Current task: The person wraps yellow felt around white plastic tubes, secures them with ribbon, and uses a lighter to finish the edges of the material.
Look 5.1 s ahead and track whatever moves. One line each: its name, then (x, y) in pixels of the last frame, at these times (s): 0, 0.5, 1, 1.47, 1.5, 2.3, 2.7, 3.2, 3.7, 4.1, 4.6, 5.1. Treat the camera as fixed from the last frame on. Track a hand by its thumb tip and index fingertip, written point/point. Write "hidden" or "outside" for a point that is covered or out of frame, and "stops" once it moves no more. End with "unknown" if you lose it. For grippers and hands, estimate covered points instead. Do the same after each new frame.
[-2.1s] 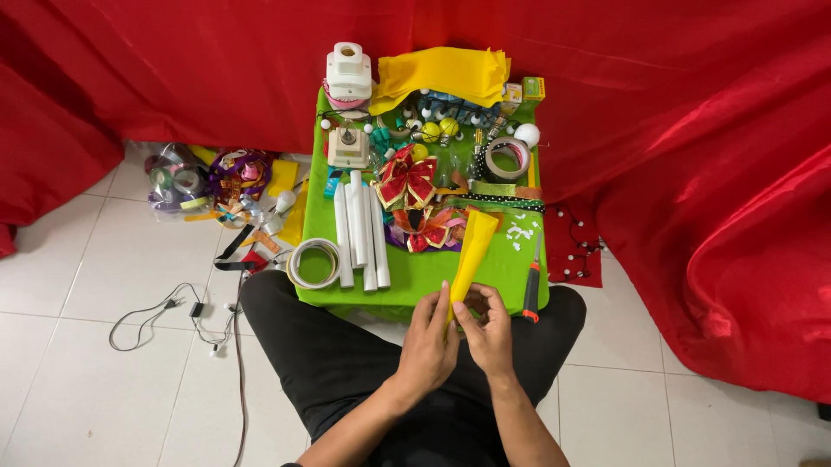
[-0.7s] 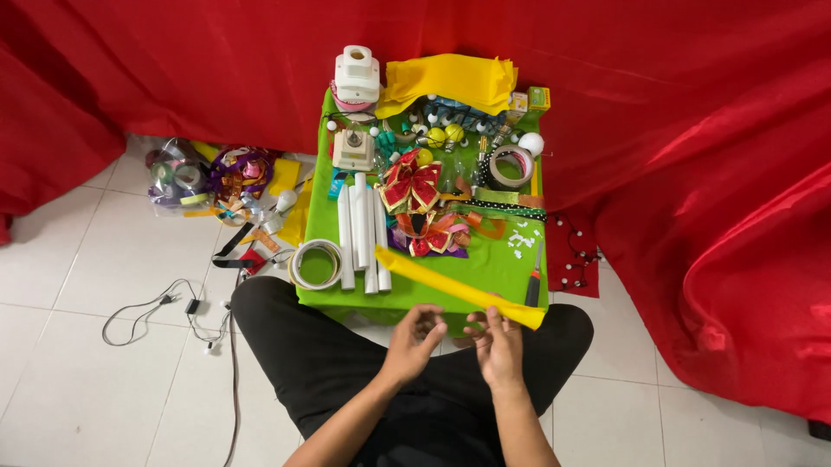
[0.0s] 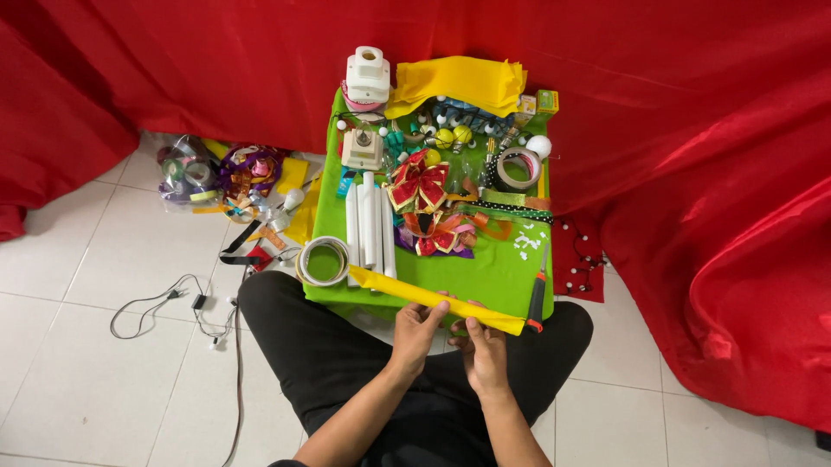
yellow felt-wrapped tube: (436, 301) (401, 289) (400, 316) (398, 312) (398, 312) (411, 332) (406, 335) (398, 316) (394, 314) (395, 306) (417, 307) (418, 304)
left hand: (445, 307)/(448, 296) (417, 294)/(418, 277) (426, 315)/(418, 294) (420, 315)/(413, 291) (419, 315)/(412, 291) (439, 333)/(437, 314) (438, 333)/(438, 312) (420, 323)/(419, 298) (418, 324)/(420, 300) (415, 317)/(423, 298) (419, 309)/(438, 310) (417, 303)/(436, 307)
right hand: (469, 321)/(470, 303) (485, 319)/(494, 310) (449, 322)/(473, 289) (451, 323)/(479, 288) (456, 321)/(483, 288) (471, 316)/(484, 286) (473, 311)/(481, 288) (494, 310)/(503, 299) (489, 315)/(482, 307) (471, 337)/(471, 327) (466, 355)/(478, 354) (465, 343)/(476, 344)

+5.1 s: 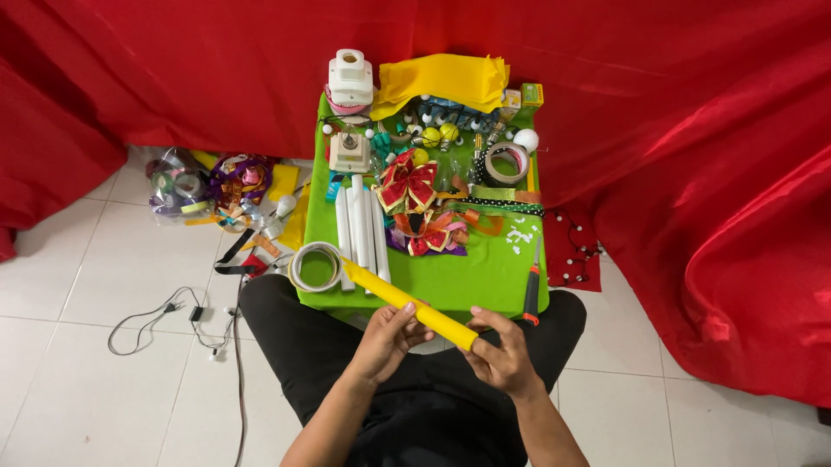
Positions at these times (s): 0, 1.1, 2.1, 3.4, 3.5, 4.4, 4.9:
yellow felt-wrapped tube: (410, 306) (407, 305) (397, 306) (448, 324) (448, 324) (459, 320) (447, 320)
left hand: (410, 306)/(428, 308) (411, 309)/(428, 305) (413, 314)/(421, 299) (446, 355)/(436, 348) (448, 355)/(436, 349) (435, 324)/(432, 309) (427, 323)/(418, 314)
right hand: (458, 343)/(470, 343) (461, 338)/(467, 335) (468, 330)/(465, 318) (456, 320)/(471, 295) (451, 320)/(470, 295) (459, 336)/(462, 308) (455, 337)/(456, 309)

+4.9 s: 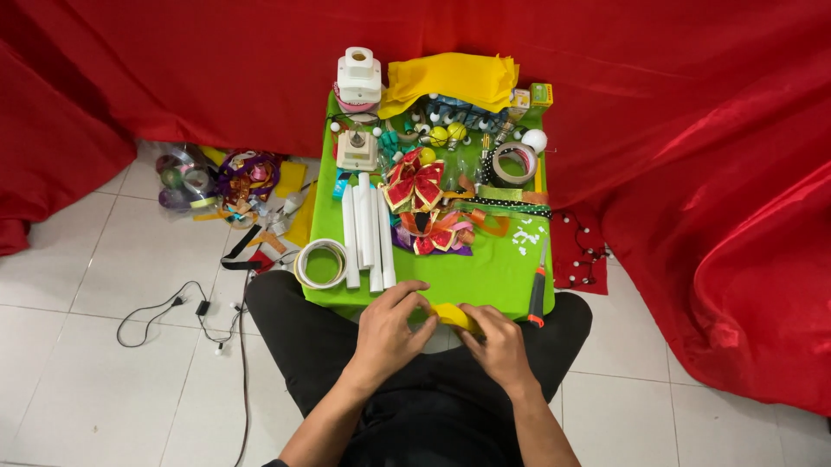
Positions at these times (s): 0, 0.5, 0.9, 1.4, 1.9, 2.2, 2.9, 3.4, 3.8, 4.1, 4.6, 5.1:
yellow felt-wrapped tube: (452, 317) (450, 313) (462, 319) (461, 302) (460, 310) (459, 308) (455, 297) (452, 298) (453, 295) (455, 296) (455, 302) (441, 330)
left hand: (433, 319)/(424, 309) (429, 307)/(426, 305) (440, 325)/(438, 297) (460, 345)/(463, 330) (454, 347)/(459, 332) (447, 339)/(456, 319) (443, 323)/(451, 309) (440, 324)/(446, 311) (439, 318)/(446, 301) (439, 318)/(449, 298) (441, 328)/(449, 316) (429, 349)/(454, 346)
right hand: (460, 334)/(461, 306) (457, 332)/(459, 305) (447, 326)/(467, 301) (454, 316)/(482, 287) (462, 308)/(477, 288) (464, 299)/(479, 288) (481, 275)/(482, 266) (470, 284)/(472, 279) (471, 287)/(485, 275) (477, 284)/(480, 284) (477, 292)/(491, 278) (475, 320)/(487, 314)

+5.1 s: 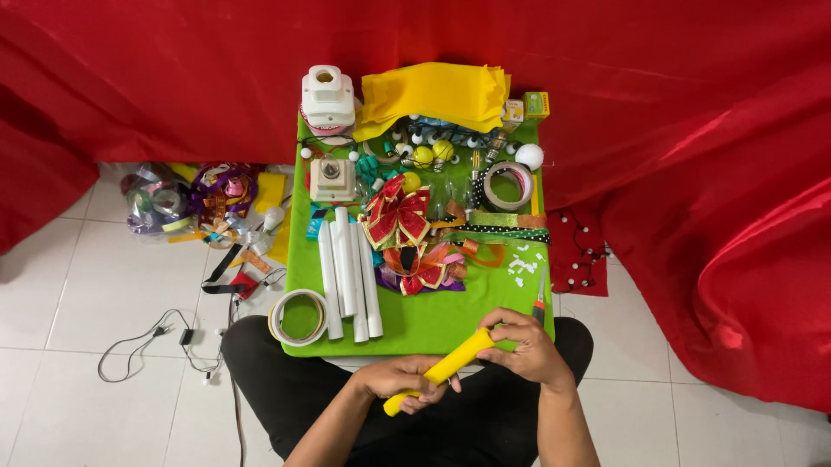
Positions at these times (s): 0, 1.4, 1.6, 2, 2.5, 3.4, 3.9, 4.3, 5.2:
yellow felt-wrapped tube: (441, 370) (441, 352) (443, 342) (449, 345) (448, 336) (458, 320) (423, 296) (422, 301) (429, 293)
left hand: (429, 390)/(456, 386) (427, 387)/(432, 371) (431, 369)/(434, 351) (433, 368)/(436, 347) (430, 358)/(430, 330) (438, 348)/(441, 319) (429, 306)/(430, 290) (429, 306)/(425, 287) (442, 303)/(433, 286)
right hand: (478, 358)/(490, 350) (489, 337)/(491, 338) (475, 341)/(482, 327) (475, 344)/(481, 341) (472, 337)/(478, 325) (495, 317)/(501, 288) (460, 340)/(461, 310) (468, 335)/(468, 306) (483, 300)/(488, 289)

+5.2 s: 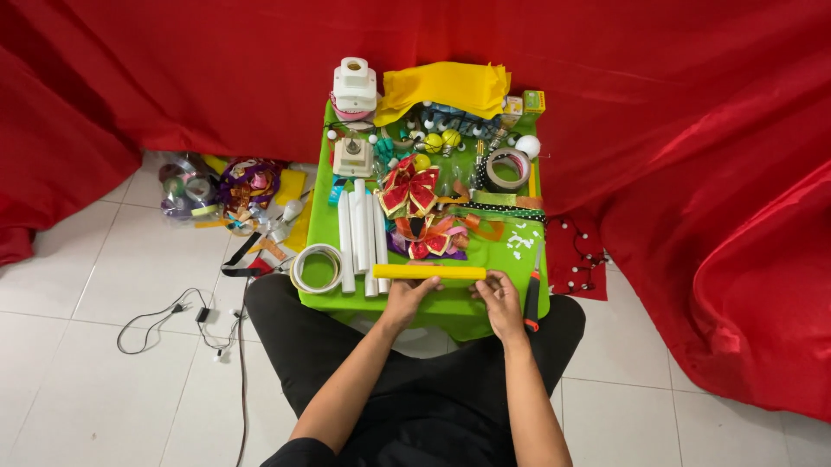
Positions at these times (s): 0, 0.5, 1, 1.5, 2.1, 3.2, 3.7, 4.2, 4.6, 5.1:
yellow felt-wrapped tube: (430, 272) (430, 271) (429, 274) (447, 280) (446, 280) (450, 281) (432, 251) (416, 282) stops
left hand: (441, 279)/(434, 266) (441, 277)/(436, 269) (450, 285)/(445, 269) (431, 315)/(436, 300) (423, 316)/(444, 296) (436, 294)/(448, 278) (434, 293)/(425, 265) (415, 265)/(429, 262) (406, 266)/(423, 267) (404, 268)/(422, 269)
right hand: (478, 282)/(484, 273) (475, 285)/(473, 279) (461, 290)/(453, 271) (468, 293)/(468, 277) (459, 290)/(463, 271) (446, 295)/(461, 275) (441, 272)/(443, 248) (426, 245)/(425, 234) (414, 248)/(405, 233) (415, 243)/(407, 231)

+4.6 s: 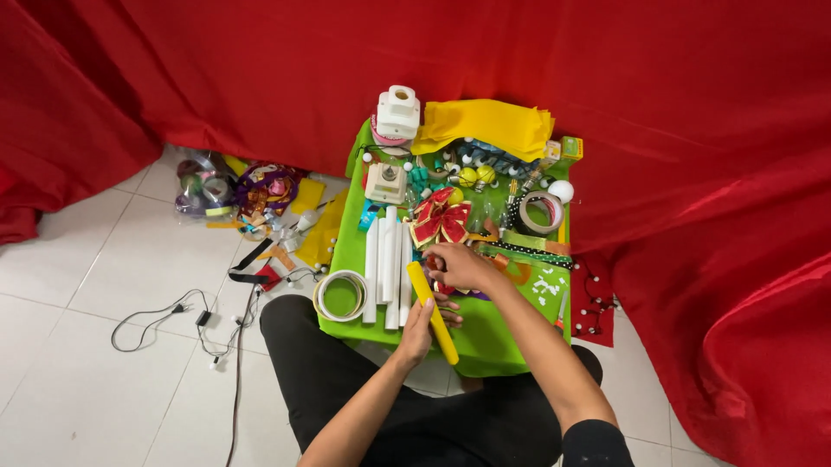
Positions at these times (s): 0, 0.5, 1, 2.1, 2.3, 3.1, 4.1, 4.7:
yellow felt-wrapped tube: (432, 313) (431, 312) (436, 310) (436, 310) (436, 310) (435, 309) (434, 307) (441, 292)
copper-orange ribbon strip: (556, 248) (556, 248) (556, 248) (556, 248) (556, 248) (556, 248) (484, 218) (501, 228)
left hand: (426, 296)/(443, 297) (424, 297)/(442, 300) (445, 310)/(444, 300) (445, 311)/(443, 302) (444, 309)/(442, 301) (444, 308)/(442, 300) (443, 306)/(441, 298) (461, 295)/(451, 283)
right hand: (435, 277)/(427, 260) (437, 272)/(429, 259) (435, 270)/(427, 256) (500, 258)/(496, 250) (498, 233)/(505, 241) (485, 244)/(489, 239) (502, 209)/(503, 206) (520, 215)/(521, 213)

